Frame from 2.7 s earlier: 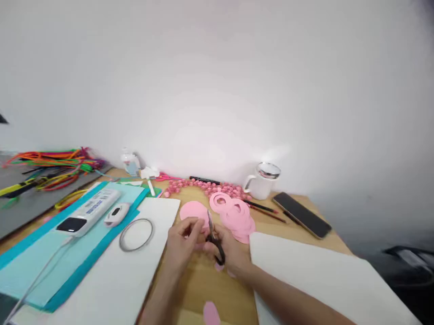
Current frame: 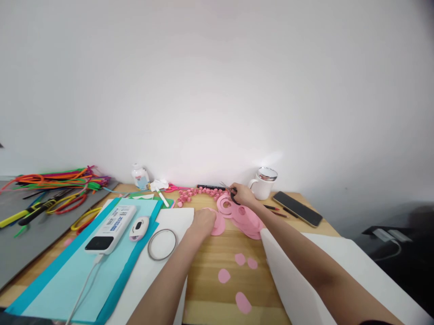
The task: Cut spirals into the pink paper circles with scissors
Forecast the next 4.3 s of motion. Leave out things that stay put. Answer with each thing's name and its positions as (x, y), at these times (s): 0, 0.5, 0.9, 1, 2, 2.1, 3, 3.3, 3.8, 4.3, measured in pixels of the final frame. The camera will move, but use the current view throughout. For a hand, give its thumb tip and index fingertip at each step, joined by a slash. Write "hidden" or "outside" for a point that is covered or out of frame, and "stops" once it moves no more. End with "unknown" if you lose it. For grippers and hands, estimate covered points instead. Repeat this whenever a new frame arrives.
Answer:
black-handled scissors: (231, 192) (246, 174) (250, 214) (249, 219) (250, 231) (252, 244) (237, 230) (236, 227) (238, 223) (233, 228)
pink paper spiral: (227, 204) (232, 185) (239, 212) (241, 212) stops
pink paper circle: (214, 220) (214, 220) (214, 220) (214, 219) (211, 208) (212, 206) (224, 217) (228, 214) (230, 209) (216, 208)
right hand: (229, 193)/(230, 189) (238, 178)/(241, 174) (248, 216)/(245, 210) (249, 222)/(245, 216) (241, 229)/(240, 229) (243, 241)/(242, 241) (225, 231)/(228, 226) (224, 229)/(230, 230) (227, 223)/(231, 223) (223, 227)/(225, 223)

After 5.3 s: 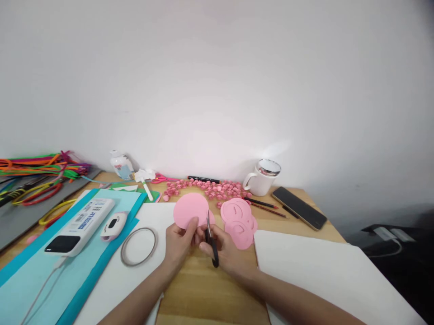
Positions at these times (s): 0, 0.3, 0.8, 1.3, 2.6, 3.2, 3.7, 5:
black-handled scissors: (211, 241) (211, 241) (214, 246) (216, 248) (219, 248) (220, 248) stops
pink paper circle: (191, 211) (192, 212) (195, 213) (196, 214) (202, 220) (201, 218) stops
left hand: (199, 219)/(200, 238) (200, 220)/(201, 239) (203, 222)/(205, 240) (205, 224)/(207, 243) (212, 229)/(207, 255) (210, 228)/(205, 255) (210, 227)/(208, 250) (210, 227)/(204, 248)
right hand: (198, 250)/(199, 235) (198, 252)/(202, 241) (198, 258)/(209, 245) (203, 254)/(213, 248) (206, 255)/(213, 251) (207, 255)/(212, 248) (205, 252)/(211, 250) (204, 253)/(213, 247)

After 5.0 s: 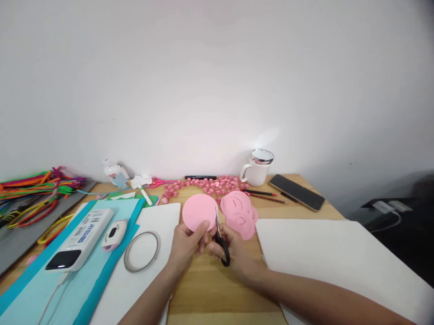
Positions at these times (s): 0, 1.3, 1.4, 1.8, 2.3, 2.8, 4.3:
left hand: (209, 222)/(206, 243) (208, 222)/(204, 241) (208, 222)/(201, 241) (208, 224)/(200, 239) (205, 220)/(198, 234) (206, 221)/(196, 239) (204, 221)/(196, 237)
right hand: (206, 249)/(214, 242) (206, 246)/(215, 241) (206, 246)/(214, 240) (207, 242)/(215, 235) (210, 239)/(218, 238) (205, 248)/(214, 240) (205, 248)/(214, 241)

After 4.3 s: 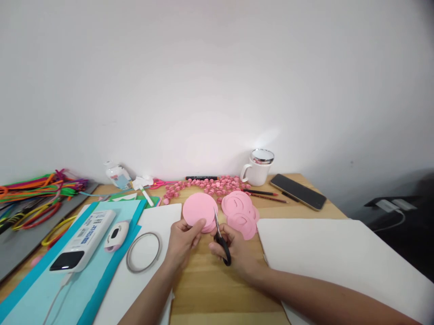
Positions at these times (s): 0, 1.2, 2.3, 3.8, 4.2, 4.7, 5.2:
left hand: (205, 221)/(197, 236) (206, 220)/(198, 233) (209, 223)/(203, 235) (209, 223)/(204, 234) (208, 222)/(204, 230) (207, 220)/(201, 233) (210, 223)/(203, 234)
right hand: (207, 247)/(216, 241) (208, 241)/(217, 239) (209, 243)/(215, 233) (210, 242)/(216, 226) (209, 240)/(216, 223) (207, 244)/(214, 226) (209, 241)/(216, 222)

